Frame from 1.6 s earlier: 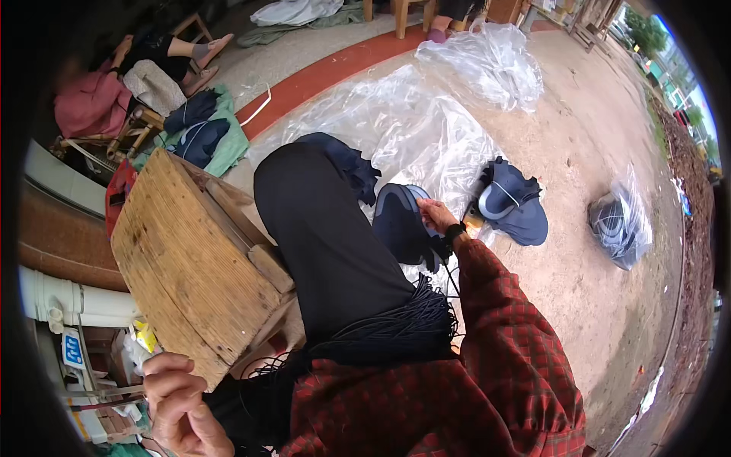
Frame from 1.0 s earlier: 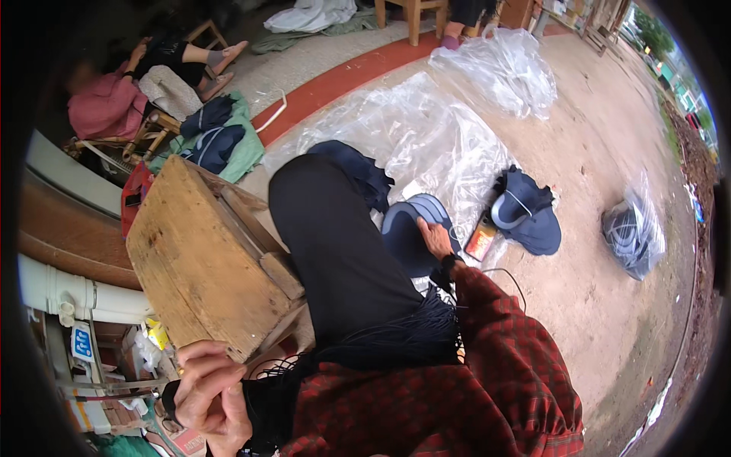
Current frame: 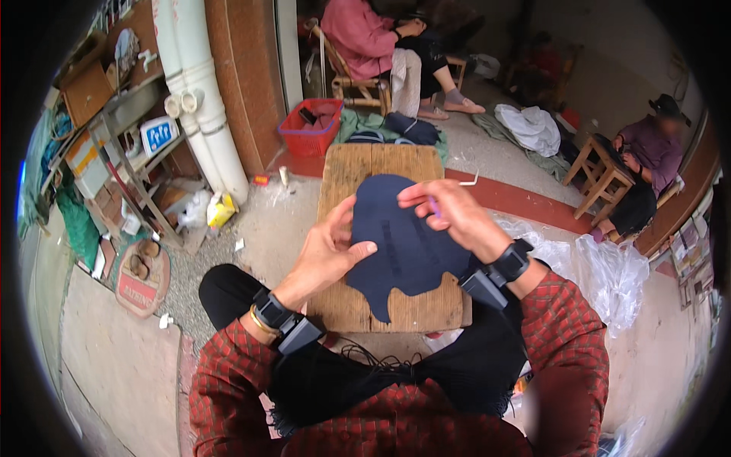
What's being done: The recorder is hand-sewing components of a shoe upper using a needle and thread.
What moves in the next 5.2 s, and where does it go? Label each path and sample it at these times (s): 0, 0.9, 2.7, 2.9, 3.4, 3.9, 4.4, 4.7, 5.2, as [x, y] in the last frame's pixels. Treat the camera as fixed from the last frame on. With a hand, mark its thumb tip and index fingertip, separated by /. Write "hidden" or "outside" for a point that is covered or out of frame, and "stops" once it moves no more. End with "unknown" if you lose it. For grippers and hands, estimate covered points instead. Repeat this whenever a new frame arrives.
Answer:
navy fabric shoe upper: [397, 242] [395, 243] [384, 256] [375, 250] stops
purple plastic needle: [435, 208] hidden hidden hidden hidden hidden [497, 204] [422, 308] [408, 361]
dark lacing cord: hidden hidden hidden hidden [567, 272] [461, 375] [460, 210] [409, 287] [379, 333]
left hand: [370, 244]/[360, 200] [392, 276]/[367, 233] [363, 273]/[363, 249] [421, 281]/[433, 260] [419, 383]/[414, 390] [419, 375]/[415, 383] [448, 274]/[453, 244] [411, 241]/[417, 243] [378, 222]/[385, 222]
right hand: [420, 182]/[403, 198] [470, 310]/[459, 314] unknown

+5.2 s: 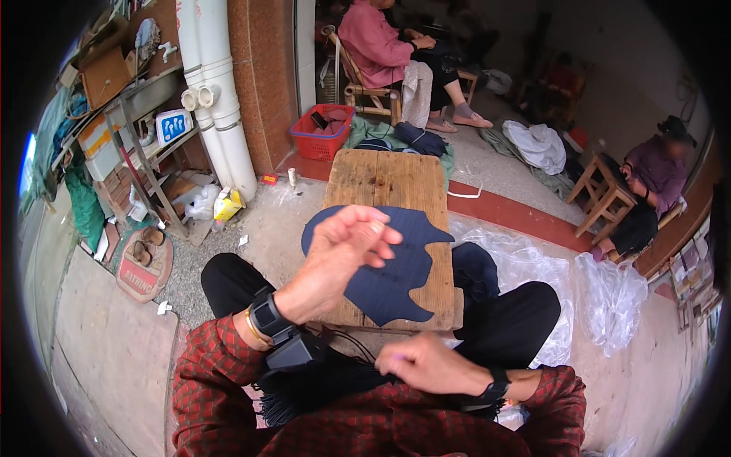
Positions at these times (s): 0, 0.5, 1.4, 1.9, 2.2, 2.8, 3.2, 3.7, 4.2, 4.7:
purple plastic needle: [397, 358] [420, 334] [422, 327] [459, 285] [445, 290] [457, 265] [453, 268] [445, 278] [447, 288] [455, 294]
dark lacing cord: [371, 326] [385, 307] [376, 288] [415, 302] [422, 301] [385, 331] [401, 315] [391, 328] [429, 282] [443, 339]
left hand: [377, 221]/[384, 221] [383, 240]/[402, 245] [347, 232]/[365, 251] [397, 270]/[395, 302] [415, 284]/[404, 302] [404, 280]/[422, 273] [413, 280]/[428, 288] [412, 278]/[422, 294] [419, 282]/[433, 289] [419, 300]/[426, 311]
right hand: [386, 360]/[387, 367] [394, 333]/[387, 342] [408, 321]/[398, 344] [459, 264]/[435, 281] [450, 265]/[430, 265] [467, 260]/[459, 253] [458, 268]/[457, 259] [446, 286]/[449, 273] [444, 293]/[445, 281] [460, 282]/[447, 290]

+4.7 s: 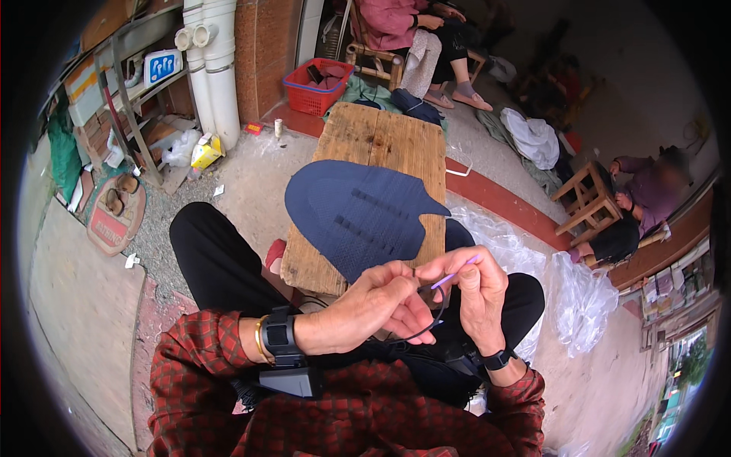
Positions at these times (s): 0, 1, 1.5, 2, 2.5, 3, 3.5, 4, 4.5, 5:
purple plastic needle: [453, 273] [586, 225] [407, 253] [399, 249] [393, 239] [388, 228] [378, 222] [405, 203] [395, 212] [454, 146]
dark lacing cord: [434, 320] [496, 262] [435, 277] [412, 306] [417, 303] [409, 287] [407, 299] [400, 268] [399, 282] [402, 244]
left hand: [412, 274]/[417, 287] [362, 265]/[357, 242] [368, 267]/[379, 236] [370, 273]/[385, 254] [367, 272]/[385, 255] [366, 270]/[383, 255] [366, 272]/[384, 257] [359, 276]/[387, 264] [361, 279]/[386, 264] [358, 283]/[385, 272]
right hand: [461, 262]/[444, 267] [577, 229]/[569, 217] [420, 264]/[423, 262] [403, 258]/[406, 256] [406, 258]/[414, 255] [399, 247]/[405, 241] [383, 226]/[395, 223] [397, 193]/[402, 206] [390, 212]/[382, 218] [449, 152]/[436, 155]

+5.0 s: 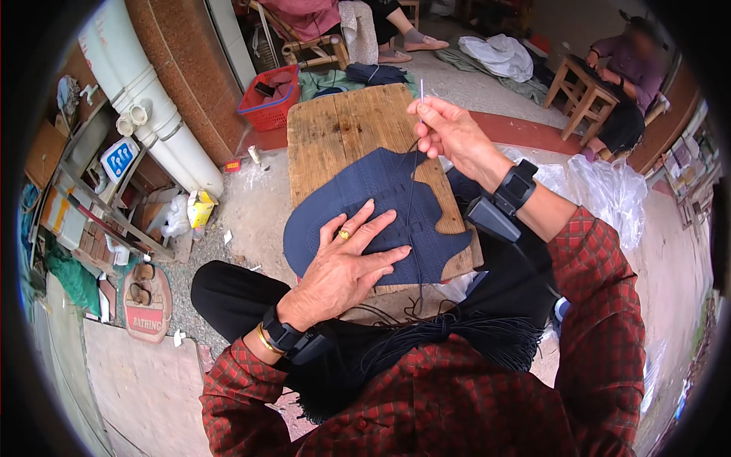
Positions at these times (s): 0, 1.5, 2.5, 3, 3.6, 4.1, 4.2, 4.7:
purple plastic needle: [421, 97] [408, 205] [397, 196] [391, 187] [391, 168] [401, 148] [420, 118] hidden
dark lacing cord: [413, 217] [417, 258] [418, 261] [417, 257] [418, 247] [410, 228] [410, 203] [438, 145]
left hand: [384, 275]/[406, 254] [387, 265]/[403, 226] [388, 264]/[399, 227] [385, 265]/[398, 231] [386, 265]/[400, 230] [382, 273]/[402, 240] [380, 277]/[402, 244] [376, 280]/[402, 248]
right hand: [419, 106]/[408, 114] [421, 210]/[434, 214] [403, 213]/[417, 206] [384, 176]/[401, 176] [380, 165]/[399, 170] [391, 120]/[395, 142] [415, 97]/[418, 112] [488, 46]/[488, 52]

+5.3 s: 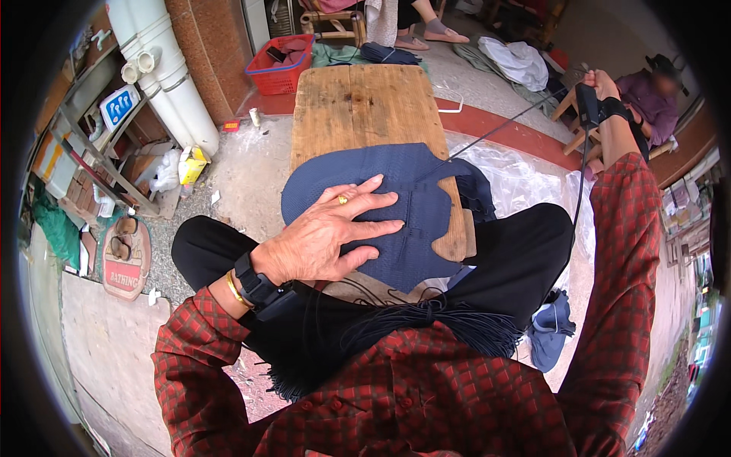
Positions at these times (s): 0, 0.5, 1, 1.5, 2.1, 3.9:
navy fabric shoe upper: [379, 208] [389, 186] stops
purple plastic needle: hidden [580, 48] [447, 145] [395, 197] stops
dark lacing cord: [491, 131] [486, 132] [407, 196] [400, 208] [402, 210] [413, 234]
left hand: [369, 257]/[398, 230] [355, 222]/[388, 210] [355, 229]/[367, 173] [367, 245]/[376, 179] [366, 245]/[377, 180] [357, 236]/[369, 207]
right hand: [586, 67]/[586, 64] [568, 47]/[565, 51] [471, 154]/[454, 144] [423, 194]/[407, 190] [416, 189]/[404, 189] [412, 196]/[409, 200]

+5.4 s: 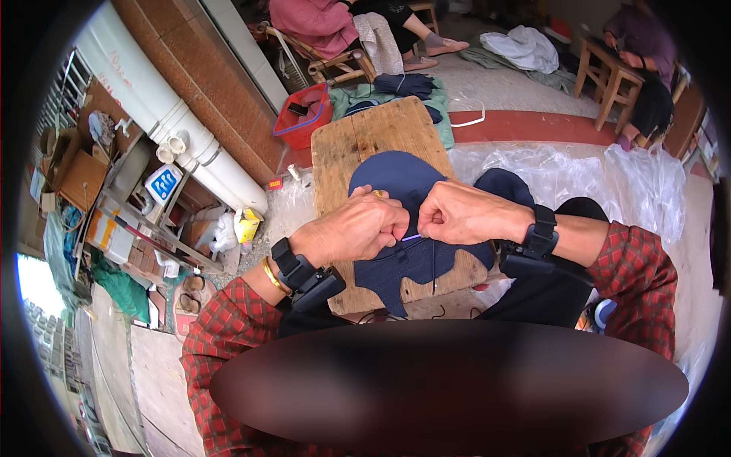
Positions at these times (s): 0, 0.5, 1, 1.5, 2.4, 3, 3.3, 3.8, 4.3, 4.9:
navy fabric shoe upper: [409, 226] [406, 225] [403, 223] [407, 224] [395, 228] [404, 219] [386, 210] [392, 222] [390, 214] [389, 213]
purple plastic needle: [411, 238] [409, 235] [406, 237] [402, 240] [374, 261] [368, 243] [379, 239] [487, 246] [594, 251] [402, 208]
dark lacing cord: [434, 265] [435, 260] [434, 257] [424, 244] [399, 254] [400, 259] [389, 192] [494, 254] [487, 264] [418, 228]
left hand: [386, 244]/[391, 239] [387, 243]/[391, 241] [382, 250]/[382, 227] [383, 250]/[379, 237] [361, 280]/[354, 279] [377, 244]/[381, 217] [390, 251]/[371, 216] [393, 249]/[375, 198] [402, 241]/[367, 198] [407, 243]/[359, 200]
right hand: [428, 230]/[433, 231] [422, 228]/[429, 230] [419, 235]/[426, 230] [423, 235]/[421, 226] [413, 239]/[404, 222] [386, 246]/[392, 241] [395, 233]/[391, 228] [614, 264]/[624, 255] [590, 262]/[587, 243] [423, 213]/[414, 202]

